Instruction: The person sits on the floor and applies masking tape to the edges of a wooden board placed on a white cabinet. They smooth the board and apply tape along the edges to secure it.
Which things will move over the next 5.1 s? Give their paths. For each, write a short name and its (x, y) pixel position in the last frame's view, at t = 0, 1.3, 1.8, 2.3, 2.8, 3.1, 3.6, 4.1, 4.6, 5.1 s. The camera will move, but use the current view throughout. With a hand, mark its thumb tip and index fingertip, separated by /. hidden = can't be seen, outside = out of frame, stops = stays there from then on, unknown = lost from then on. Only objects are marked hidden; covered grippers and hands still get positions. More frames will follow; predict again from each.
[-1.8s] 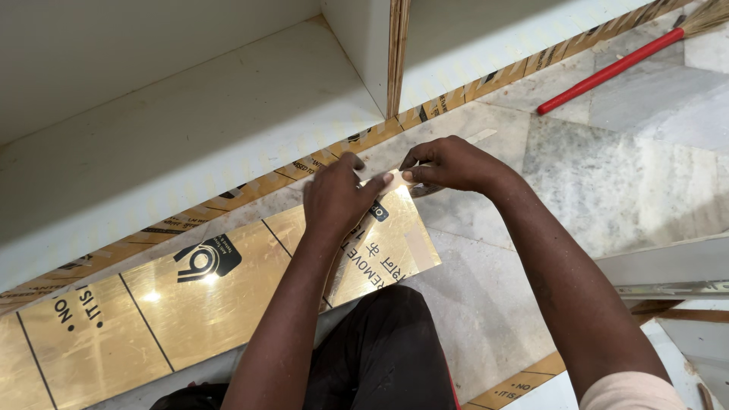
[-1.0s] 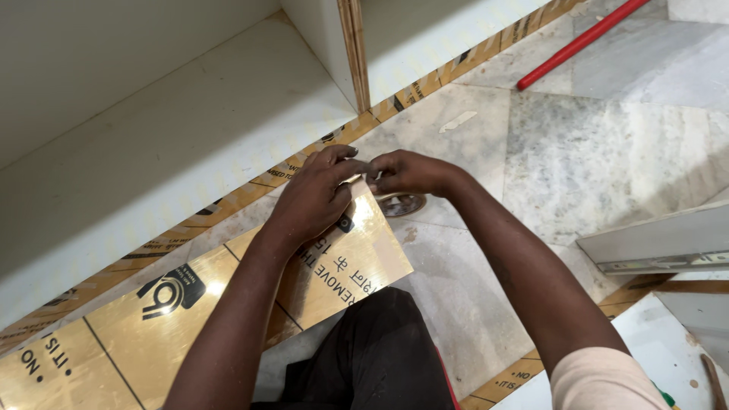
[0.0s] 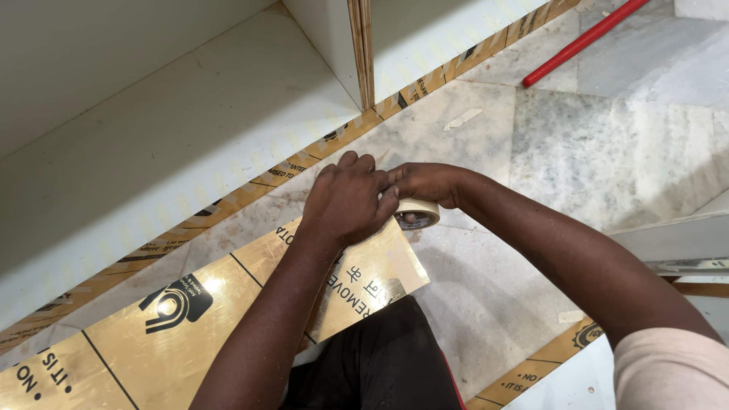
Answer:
roll of cream masking tape: (415, 213) (399, 198) (401, 197) (399, 195) (394, 192) (400, 202) (470, 223) (420, 261) (445, 226) (436, 203)
left hand: (391, 194)/(385, 182) (382, 183)/(368, 184) (380, 170)/(370, 179) (369, 162)/(362, 165) (374, 164)/(364, 162) (365, 169)/(355, 144) (365, 246)/(350, 217) (410, 250)/(395, 232) (376, 231)/(364, 244) (370, 237)/(359, 243)
right hand: (387, 199)/(376, 200) (395, 197)/(397, 178) (396, 204)/(399, 181) (394, 200)/(396, 181) (393, 202)/(394, 181) (397, 213)/(400, 192) (464, 232)/(456, 197) (418, 273)/(390, 227) (412, 236)/(418, 186) (424, 203)/(420, 196)

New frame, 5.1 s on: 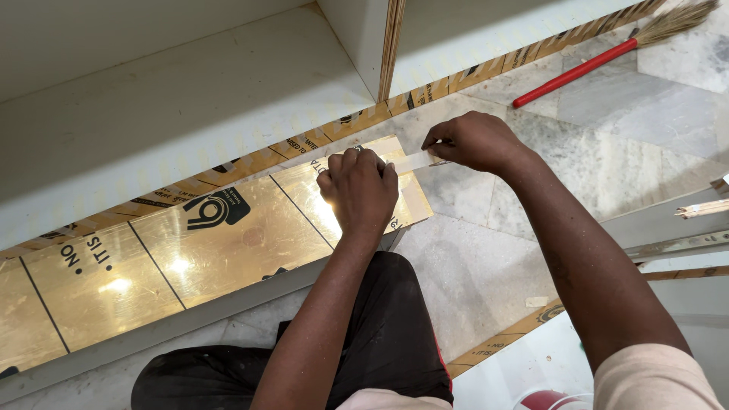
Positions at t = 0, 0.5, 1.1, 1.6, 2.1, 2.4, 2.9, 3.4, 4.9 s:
roll of cream masking tape: (444, 155) (441, 155) (446, 163) (440, 186) (421, 196) (428, 200) (427, 210) (430, 186) (457, 188)
left hand: (390, 170)/(379, 174) (391, 171)/(379, 170) (395, 160)/(367, 119) (385, 159)/(390, 127) (426, 156)/(414, 160) (435, 165)/(423, 165) (437, 167)/(416, 173) (436, 163)/(409, 175) (387, 183)/(368, 126)
right hand: (435, 152)/(431, 149) (435, 154)/(430, 149) (427, 154)/(427, 151) (415, 168)/(414, 168) (404, 179)/(397, 179) (408, 176)/(397, 179) (407, 179)/(401, 183) (429, 174)/(426, 163) (461, 176)/(461, 159)

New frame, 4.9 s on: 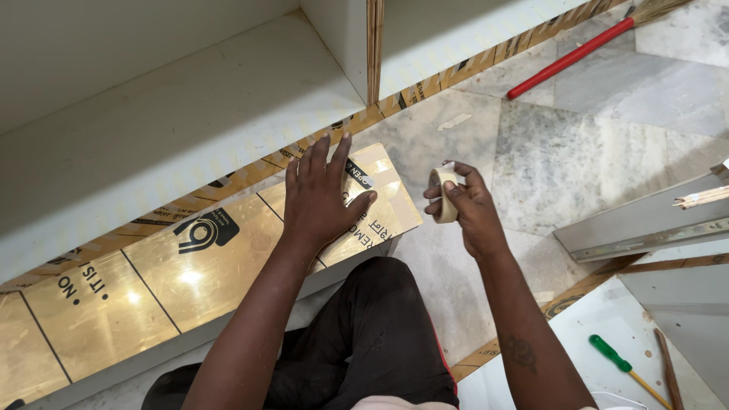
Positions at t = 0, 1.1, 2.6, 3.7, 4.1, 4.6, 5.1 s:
roll of cream masking tape: (444, 195) (451, 210) (441, 195) (431, 224) (434, 231) (433, 203) (422, 197)
left hand: (371, 195)/(347, 140) (405, 210)/(389, 222) (397, 192)/(384, 152) (430, 201)/(431, 186) (431, 202)/(424, 190) (422, 184)/(418, 171) (404, 173)/(410, 141)
right hand: (447, 182)/(446, 164) (426, 213)/(422, 156) (421, 189)/(420, 188) (409, 197)/(410, 205) (414, 198)/(415, 206) (433, 187)/(434, 178) (415, 178)/(416, 170)

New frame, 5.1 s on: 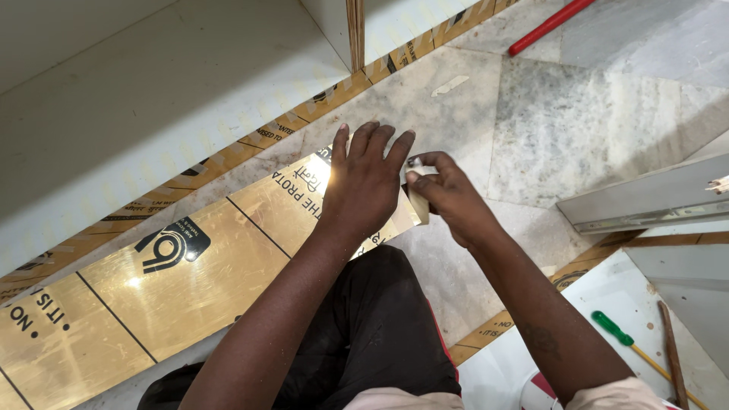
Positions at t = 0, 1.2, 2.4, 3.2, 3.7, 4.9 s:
roll of cream masking tape: (420, 194) (441, 217) (458, 227) (431, 218) (427, 221) (418, 246)
left hand: (398, 170)/(405, 133) (406, 184)/(393, 138) (397, 237)/(383, 242) (378, 241)/(362, 238) (399, 222)/(368, 168) (380, 221)/(397, 185)
right hand: (412, 174)/(413, 162) (445, 183)/(437, 179) (430, 237)/(426, 196) (407, 232)/(415, 208) (407, 223)/(416, 212) (408, 223)/(400, 221)

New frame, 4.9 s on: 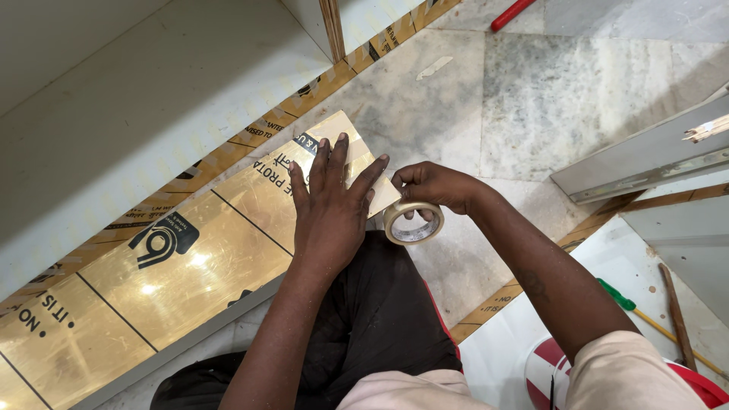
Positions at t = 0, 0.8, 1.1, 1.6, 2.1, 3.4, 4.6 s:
roll of cream masking tape: (412, 221) (376, 244) (391, 246) (394, 246) (381, 252) (375, 241) (368, 261)
left hand: (369, 194)/(383, 157) (370, 197)/(376, 175) (378, 219)/(381, 187) (378, 209)/(371, 193) (376, 211)/(373, 192) (376, 251)/(362, 230) (361, 244)/(360, 237)
right hand: (401, 199)/(394, 198) (385, 203)/(376, 210) (397, 201)/(390, 212) (398, 201)/(394, 212) (381, 207)/(373, 216) (382, 228)/(388, 215) (361, 237)/(359, 234)

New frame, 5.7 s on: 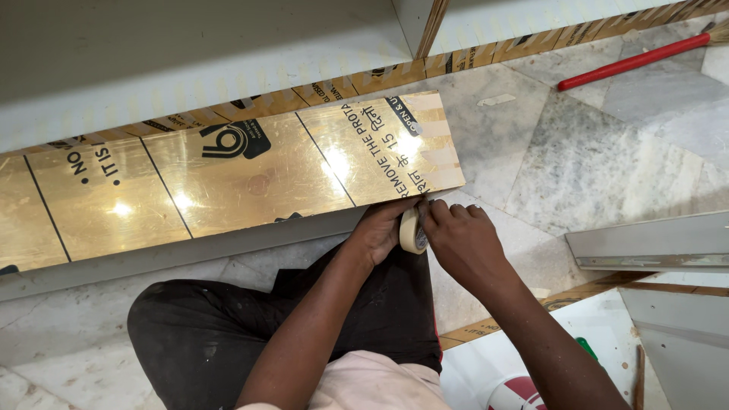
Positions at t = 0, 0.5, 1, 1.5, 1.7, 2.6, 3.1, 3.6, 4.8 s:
roll of cream masking tape: (413, 230) (417, 236) (420, 234) (417, 231) (416, 232) (380, 274) (371, 283) (325, 140) (317, 137)
left hand: (412, 197)/(419, 195) (420, 204)/(420, 203) (422, 205)/(424, 199) (415, 200)/(419, 196) (415, 202)/(419, 197) (385, 254)/(389, 243) (368, 287)/(370, 258) (348, 170)/(365, 135) (340, 173)/(353, 140)
right hand: (440, 230)/(430, 208) (444, 238)/(427, 213) (464, 195)/(444, 177) (438, 194)/(437, 181) (437, 194)/(440, 182) (426, 188)/(450, 185) (485, 203)/(492, 178) (465, 179)/(466, 180) (412, 180)/(461, 117)

